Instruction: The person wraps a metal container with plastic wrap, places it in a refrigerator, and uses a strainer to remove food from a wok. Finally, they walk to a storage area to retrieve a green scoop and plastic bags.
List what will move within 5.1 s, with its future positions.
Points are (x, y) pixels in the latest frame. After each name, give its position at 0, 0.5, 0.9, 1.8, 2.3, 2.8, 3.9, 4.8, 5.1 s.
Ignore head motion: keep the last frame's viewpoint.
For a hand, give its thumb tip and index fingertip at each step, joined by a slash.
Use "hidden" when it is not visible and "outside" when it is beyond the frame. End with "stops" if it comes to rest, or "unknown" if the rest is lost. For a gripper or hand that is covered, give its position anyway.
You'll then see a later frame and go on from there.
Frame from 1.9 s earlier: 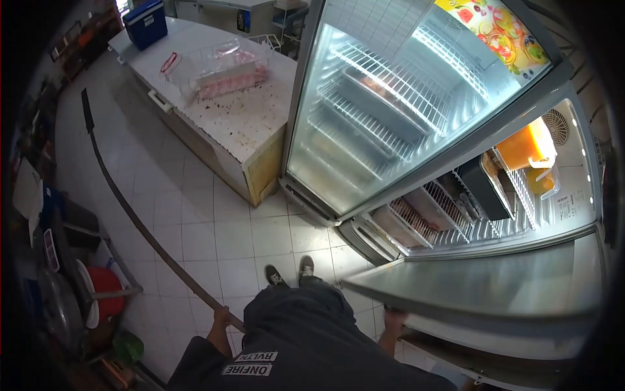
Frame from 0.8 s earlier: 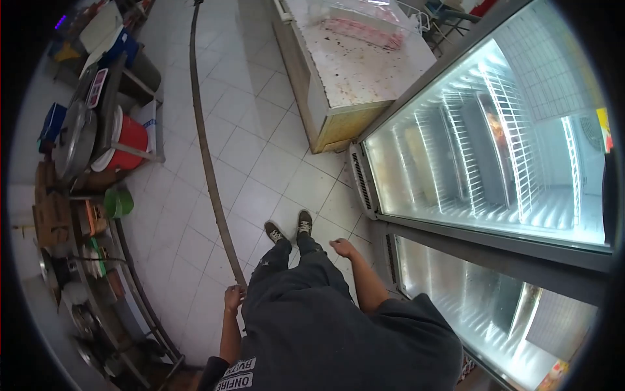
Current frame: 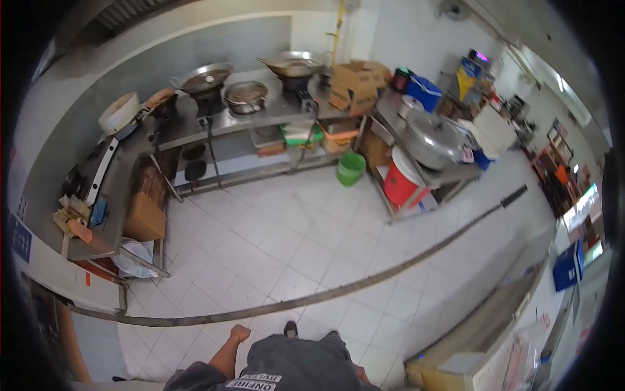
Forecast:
open Amanda cardboard box: (354, 90) (354, 90) (354, 90) (354, 90) (357, 85) (362, 79) (351, 79) stops
small wire skimmer: hidden (247, 95) (247, 95) (247, 95) (247, 95) hidden (248, 74) (315, 58) (305, 64)
left hand: (249, 329)/(247, 333) (257, 284)/(254, 289) (249, 221)/(250, 225) (308, 129)/(307, 134) (362, 86)/(353, 84) (355, 86)/(350, 86) (273, 177)/(275, 180) (280, 157)/(282, 161) (281, 158)/(283, 162)
right hand: (349, 362)/(348, 364) (346, 283)/(346, 286) (320, 190)/(323, 196) (351, 102)/(356, 107) (351, 96)/(360, 94) (357, 90)/(361, 90) (279, 73)/(281, 78) (329, 53)/(330, 53) (321, 56)/(322, 58)

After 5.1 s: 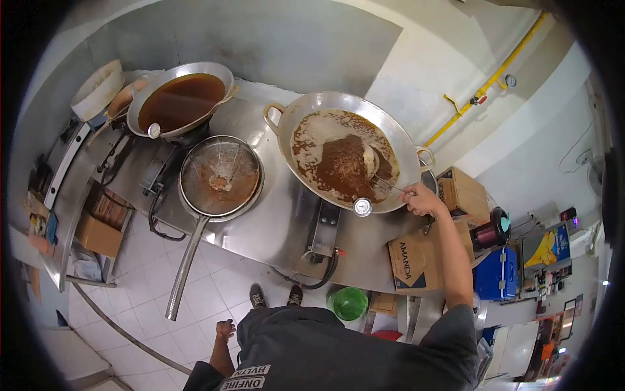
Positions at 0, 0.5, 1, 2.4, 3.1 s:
small wire skimmer: (369, 164) (329, 160) (324, 166) (341, 169) (343, 169)
fried chicken pieces: hidden (323, 158) (318, 166) (332, 169) (333, 170)
left hand: (231, 318)/(233, 320) (229, 322)/(231, 325) (167, 294)/(187, 287) (192, 295)/(179, 273) (198, 288)/(193, 271)
right hand: (405, 195)/(405, 197) (382, 193)/(381, 195) (385, 204)/(386, 205) (390, 208)/(392, 207) (391, 209)/(394, 209)

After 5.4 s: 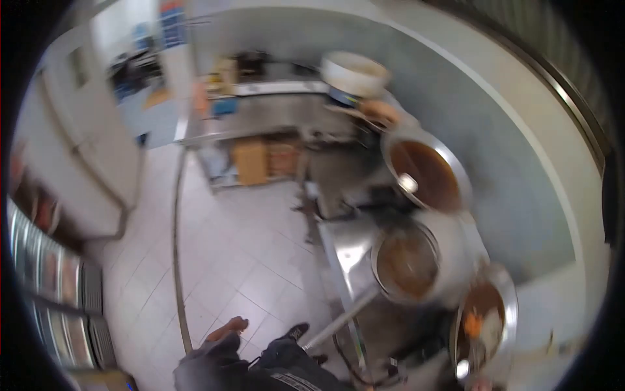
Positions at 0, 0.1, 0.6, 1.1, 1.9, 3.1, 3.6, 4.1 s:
small wire skimmer: (475, 334) (474, 333) (491, 350) (498, 347) (434, 281) hidden hidden hidden
fried chicken pieces: (474, 324) (473, 324) (484, 346) (480, 339) (480, 339) hidden hidden hidden
left hand: (247, 318)/(243, 325) (250, 313)/(247, 323) (269, 313)/(265, 316) (281, 326)/(277, 326) (273, 329)/(269, 328) (316, 367)/(312, 364) outside outside
right hand: (482, 380)/(481, 378) (484, 377)/(484, 376) (479, 390)/outside (478, 390)/(482, 388) (400, 317)/(400, 316) outside outside unknown

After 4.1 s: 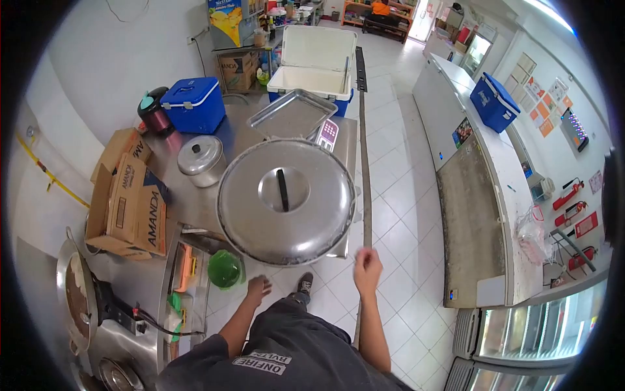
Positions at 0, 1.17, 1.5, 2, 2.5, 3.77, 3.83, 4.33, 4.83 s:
large metal pot lid: (285, 199) (306, 181) (403, 183) (467, 196) (487, 172) hidden hidden hidden hidden
left hand: (263, 274)/(265, 275) (272, 299)/(270, 300) (320, 287)/(316, 291) (358, 275)/(355, 279) (413, 200)/(411, 206) (458, 223)/(460, 229) (458, 226)/(459, 232) (421, 236)/(419, 240) (415, 237)/(416, 243)
right hand: (363, 249)/(361, 251) (304, 157)/(306, 170) (417, 155)/(412, 170) (480, 177)/(476, 187) (496, 158)/(495, 165) (491, 136)/(491, 139) (485, 135)/(485, 138) (408, 122)/(406, 126) (314, 104)/(314, 108)

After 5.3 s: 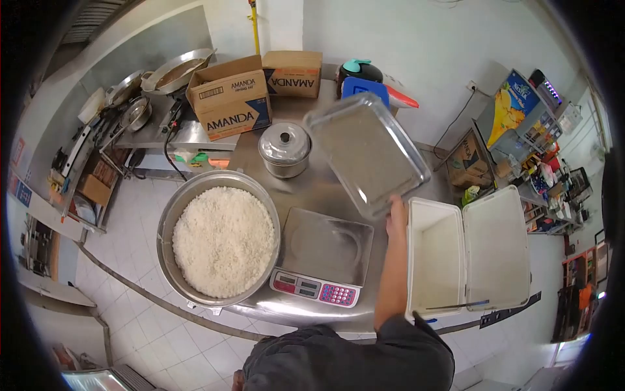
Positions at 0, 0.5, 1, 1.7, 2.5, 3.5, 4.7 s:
rectangular metal tray: (367, 154) (370, 99) (373, 96) (373, 96) (373, 96) hidden hidden
left hand: (243, 365)/(247, 369) (248, 373)/(254, 376) (257, 387)/(258, 388) (207, 380)/(213, 383) (139, 352)/(142, 352) (81, 293)/(82, 295) (51, 268)/(52, 269)
right hand: (393, 194)/(392, 192) (369, 115)/(368, 118) (300, 214)/(305, 232) (191, 328)/(198, 324) (133, 276)/(135, 277) (90, 250)/(91, 251) (58, 239)/(59, 240)

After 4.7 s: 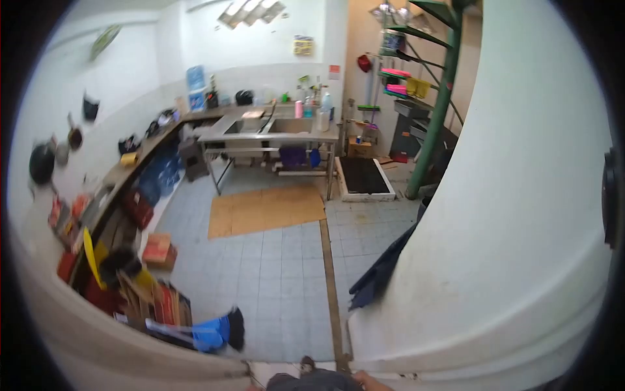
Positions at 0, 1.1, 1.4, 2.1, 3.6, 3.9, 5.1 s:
green plastic scoop: hidden (514, 240) (514, 240) (528, 205) hidden hidden (450, 241)
left hand: (261, 385)/(260, 383) (332, 201)/(329, 202) (372, 209)/(371, 210) (451, 220)/(450, 221) (451, 227)/(452, 228) (458, 236)/(458, 236) (455, 234)/(457, 243)
right hand: (350, 373)/(349, 376) (407, 222)/(406, 224) (457, 193)/(459, 195) (532, 194)/(534, 200) (489, 203)/(491, 209) (488, 202)/(490, 209) (402, 205)/(402, 207)

